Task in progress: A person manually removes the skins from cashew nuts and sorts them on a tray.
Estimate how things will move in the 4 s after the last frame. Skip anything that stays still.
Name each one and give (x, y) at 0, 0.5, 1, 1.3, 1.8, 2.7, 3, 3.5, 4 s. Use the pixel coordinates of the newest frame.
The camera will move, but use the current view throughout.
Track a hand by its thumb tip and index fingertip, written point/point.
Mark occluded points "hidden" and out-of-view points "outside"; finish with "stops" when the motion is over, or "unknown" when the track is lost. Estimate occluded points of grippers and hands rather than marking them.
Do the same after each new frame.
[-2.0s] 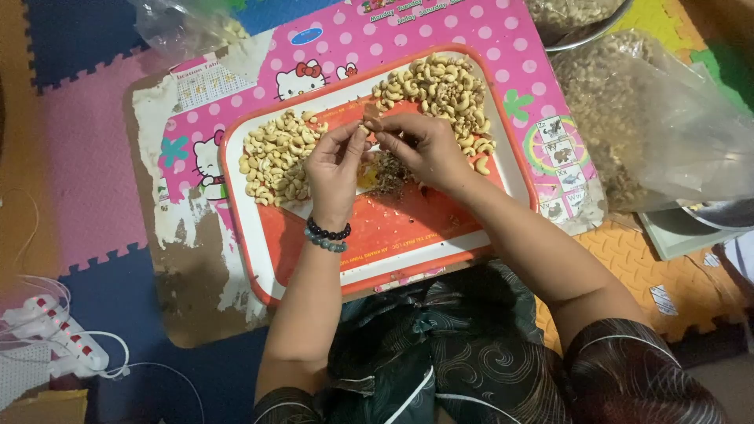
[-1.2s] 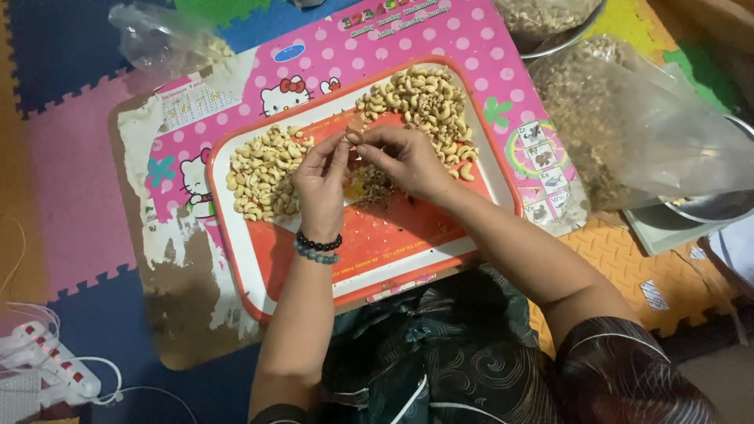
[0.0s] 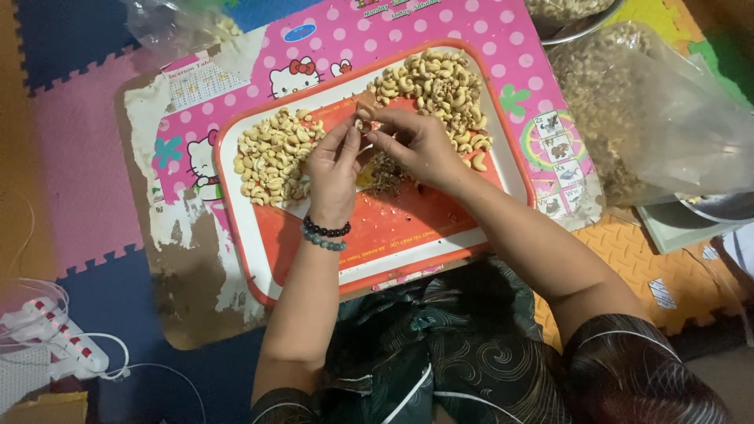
small peeling knife: (365, 105) (363, 112) (371, 100) (369, 108) (375, 116) (401, 103) (396, 82) (381, 91) (368, 110)
cashew nut: (358, 124) (356, 123) (363, 123) (361, 124) (368, 136) hidden hidden hidden hidden
cashew nut: hidden hidden hidden hidden hidden hidden (389, 137) (367, 128) (365, 128)
left hand: (356, 130)/(359, 114) (355, 127)/(360, 119) (355, 132)/(360, 120) (354, 134)/(359, 123) (359, 139)/(367, 129) (311, 129)/(301, 108) (388, 148)/(382, 125) (369, 138)/(360, 122) (361, 136)/(357, 126)
right hand: (369, 135)/(363, 114) (370, 138)/(364, 126) (373, 125)/(367, 113) (372, 132)/(367, 122) (376, 129)/(369, 125) (424, 137)/(403, 105) (390, 131)/(394, 92) (390, 116)/(378, 103) (376, 137)/(368, 123)

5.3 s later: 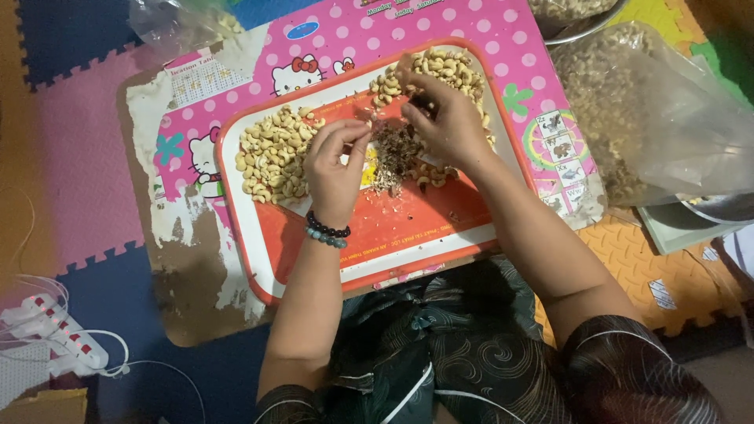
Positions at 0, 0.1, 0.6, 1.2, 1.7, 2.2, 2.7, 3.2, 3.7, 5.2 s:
small peeling knife: (406, 67) (414, 61) (374, 105) (376, 109) (406, 69) (401, 77) (371, 105) (369, 112) stops
cashew nut: hidden hidden hidden hidden hidden (375, 131) (364, 124) (361, 125) stops
left hand: (367, 135)/(367, 130) (361, 134)/(359, 128) (366, 137)/(373, 135) (367, 132)/(366, 129) (387, 153)/(389, 142) (374, 142)/(377, 117) (359, 131)/(363, 122) (354, 128)/(361, 124) (354, 124)/(365, 120) (352, 127)/(356, 119)
right hand: (406, 111)/(403, 76) (418, 112)/(413, 71) (385, 130)/(374, 119) (388, 128)/(380, 122) (406, 93)/(401, 81) (403, 106)/(398, 84) (380, 134)/(375, 116) (381, 140)/(371, 129) stops

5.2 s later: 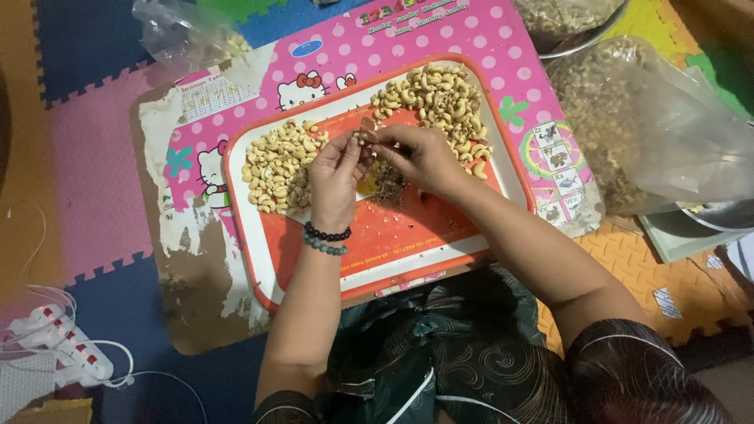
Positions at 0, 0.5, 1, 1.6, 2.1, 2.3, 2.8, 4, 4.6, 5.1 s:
left hand: (355, 139)/(359, 132) (353, 140)/(358, 132) (349, 138)/(356, 129) (352, 139)/(357, 127) (348, 135)/(355, 128) (351, 136)/(357, 133) (352, 141)/(359, 130) (367, 145)/(362, 131) stops

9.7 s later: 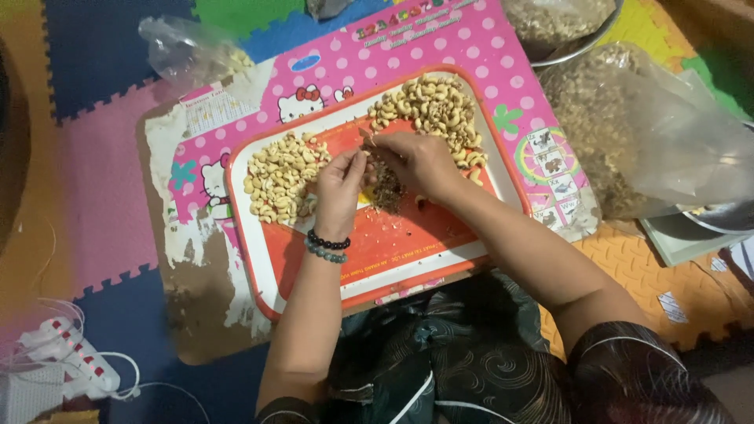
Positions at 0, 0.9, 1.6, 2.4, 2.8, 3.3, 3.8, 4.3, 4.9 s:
left hand: (361, 153)/(369, 151) (356, 153)/(361, 147) (359, 149)/(359, 144) (360, 152)/(363, 145) (359, 151)/(362, 146) (362, 152)/(367, 147) (356, 150)/(357, 141) stops

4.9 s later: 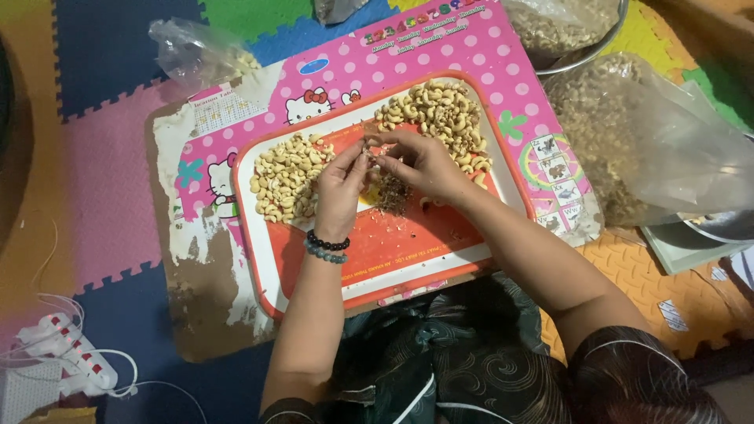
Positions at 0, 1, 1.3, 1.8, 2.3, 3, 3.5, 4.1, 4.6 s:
left hand: (363, 158)/(360, 142) (368, 160)/(367, 148) (366, 156)/(371, 153) (364, 154)/(366, 148) (370, 156)/(371, 151) (368, 154)/(368, 144) (365, 154)/(365, 142) (363, 150)/(360, 135) (364, 156)/(363, 146)

